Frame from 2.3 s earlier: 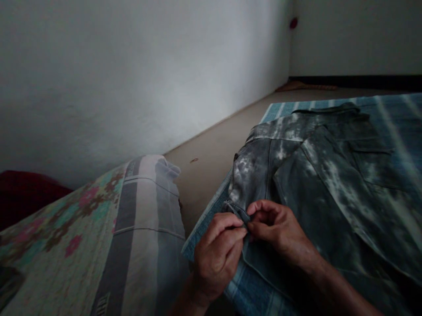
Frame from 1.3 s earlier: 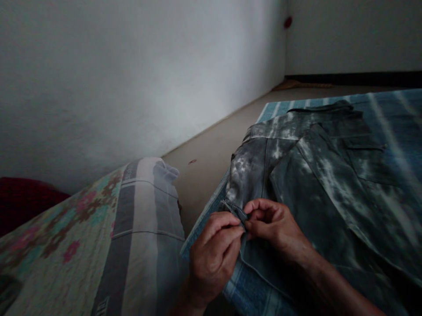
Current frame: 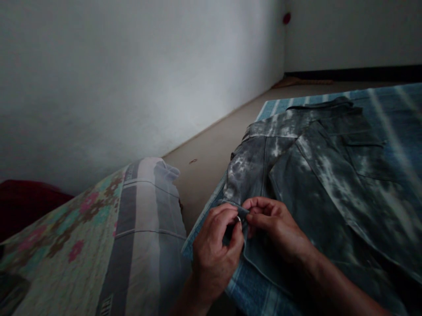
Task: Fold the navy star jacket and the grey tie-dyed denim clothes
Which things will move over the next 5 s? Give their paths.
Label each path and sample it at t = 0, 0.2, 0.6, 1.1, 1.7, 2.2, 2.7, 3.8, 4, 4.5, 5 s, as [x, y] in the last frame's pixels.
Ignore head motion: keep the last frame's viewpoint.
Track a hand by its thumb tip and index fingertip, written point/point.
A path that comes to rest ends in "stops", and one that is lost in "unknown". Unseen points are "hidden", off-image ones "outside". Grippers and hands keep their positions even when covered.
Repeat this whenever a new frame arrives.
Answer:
left hand: [236, 223]/[241, 216] [236, 223]/[241, 217] [236, 223]/[241, 219] [236, 224]/[239, 219] [236, 223]/[239, 218] [234, 225]/[241, 221] [227, 226]/[236, 220] [231, 226]/[241, 223] [232, 225]/[241, 224] [229, 223]/[239, 221] [236, 223]/[246, 220]
right hand: [243, 218]/[243, 213] [243, 219]/[244, 215] [244, 218]/[243, 213] [245, 217]/[245, 211] [246, 218]/[245, 212] [245, 216]/[244, 212] [245, 219]/[243, 212] [242, 216]/[248, 218] [242, 216]/[247, 218] [242, 229]/[239, 213] [247, 217]/[241, 213]

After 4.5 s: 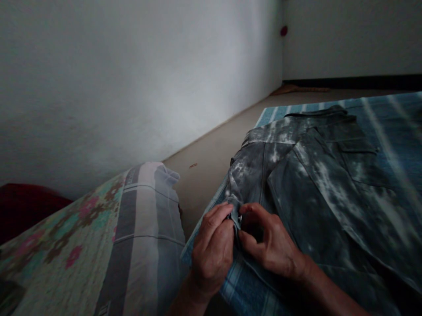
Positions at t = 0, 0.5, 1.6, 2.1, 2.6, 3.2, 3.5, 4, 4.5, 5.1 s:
left hand: [229, 228]/[238, 226] [235, 228]/[246, 224] [235, 219]/[242, 218] [238, 214]/[247, 214] [240, 212]/[249, 208] [240, 211]/[250, 212] [241, 211]/[251, 215] [242, 213]/[250, 221] [243, 211]/[254, 215] [251, 213]/[255, 205]
right hand: [242, 233]/[238, 218] [247, 222]/[240, 218] [243, 219]/[244, 220] [248, 217]/[242, 217] [248, 214]/[250, 214] [249, 215]/[251, 214] [249, 215]/[251, 214] [248, 216]/[250, 215] [253, 212]/[255, 211] [252, 209]/[253, 209]

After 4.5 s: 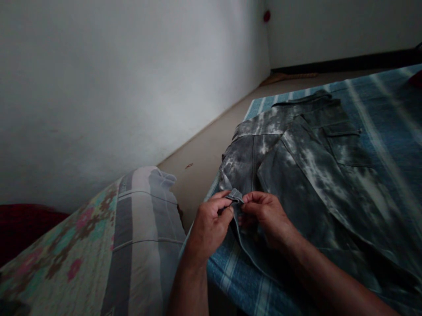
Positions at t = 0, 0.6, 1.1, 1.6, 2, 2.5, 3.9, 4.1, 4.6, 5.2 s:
left hand: [231, 207]/[242, 210] [240, 208]/[243, 200] [239, 213]/[240, 201] [239, 217]/[239, 209] [235, 216]/[237, 214] [232, 212]/[238, 211] [227, 211]/[238, 206] [228, 210]/[238, 207] [229, 208]/[238, 207] [230, 208]/[236, 211]
right hand: [240, 207]/[243, 206] [239, 204]/[242, 204] [240, 202]/[241, 204] [240, 202]/[241, 204] [241, 202]/[241, 204] [240, 202]/[241, 204] [236, 214]/[236, 205] [238, 211]/[236, 205] [238, 208]/[239, 199] [239, 208]/[233, 212]

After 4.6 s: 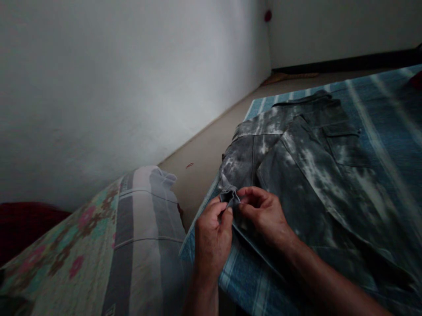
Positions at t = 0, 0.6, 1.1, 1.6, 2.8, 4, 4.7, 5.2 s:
left hand: [228, 207]/[237, 206] [229, 207]/[235, 210] [228, 206]/[232, 213] [228, 207]/[233, 211] [231, 216]/[240, 202] [236, 216]/[242, 206] [213, 226]/[210, 216] [205, 236]/[203, 238]
right hand: [237, 207]/[238, 199] [238, 207]/[232, 211] [237, 207]/[235, 215] [238, 207]/[235, 215] [229, 207]/[235, 212] [242, 200]/[246, 208] [229, 222]/[224, 228] [234, 226]/[226, 228]

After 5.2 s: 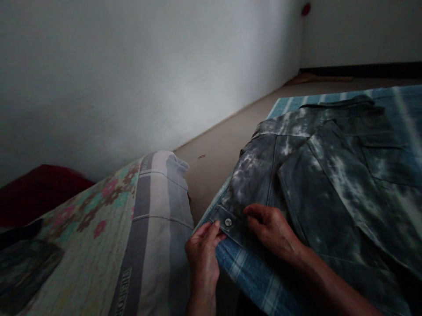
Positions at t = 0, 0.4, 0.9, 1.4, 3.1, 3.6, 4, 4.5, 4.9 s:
grey tie-dyed denim jacket: [307, 188] [307, 188] [304, 175] stops
left hand: [221, 222]/[217, 224] [220, 222]/[216, 226] [218, 223]/[214, 228] [224, 218]/[225, 213] [403, 223]/[381, 198] [387, 251]/[367, 215] [389, 252]/[365, 214] [377, 241]/[364, 212] [397, 208]/[361, 176]

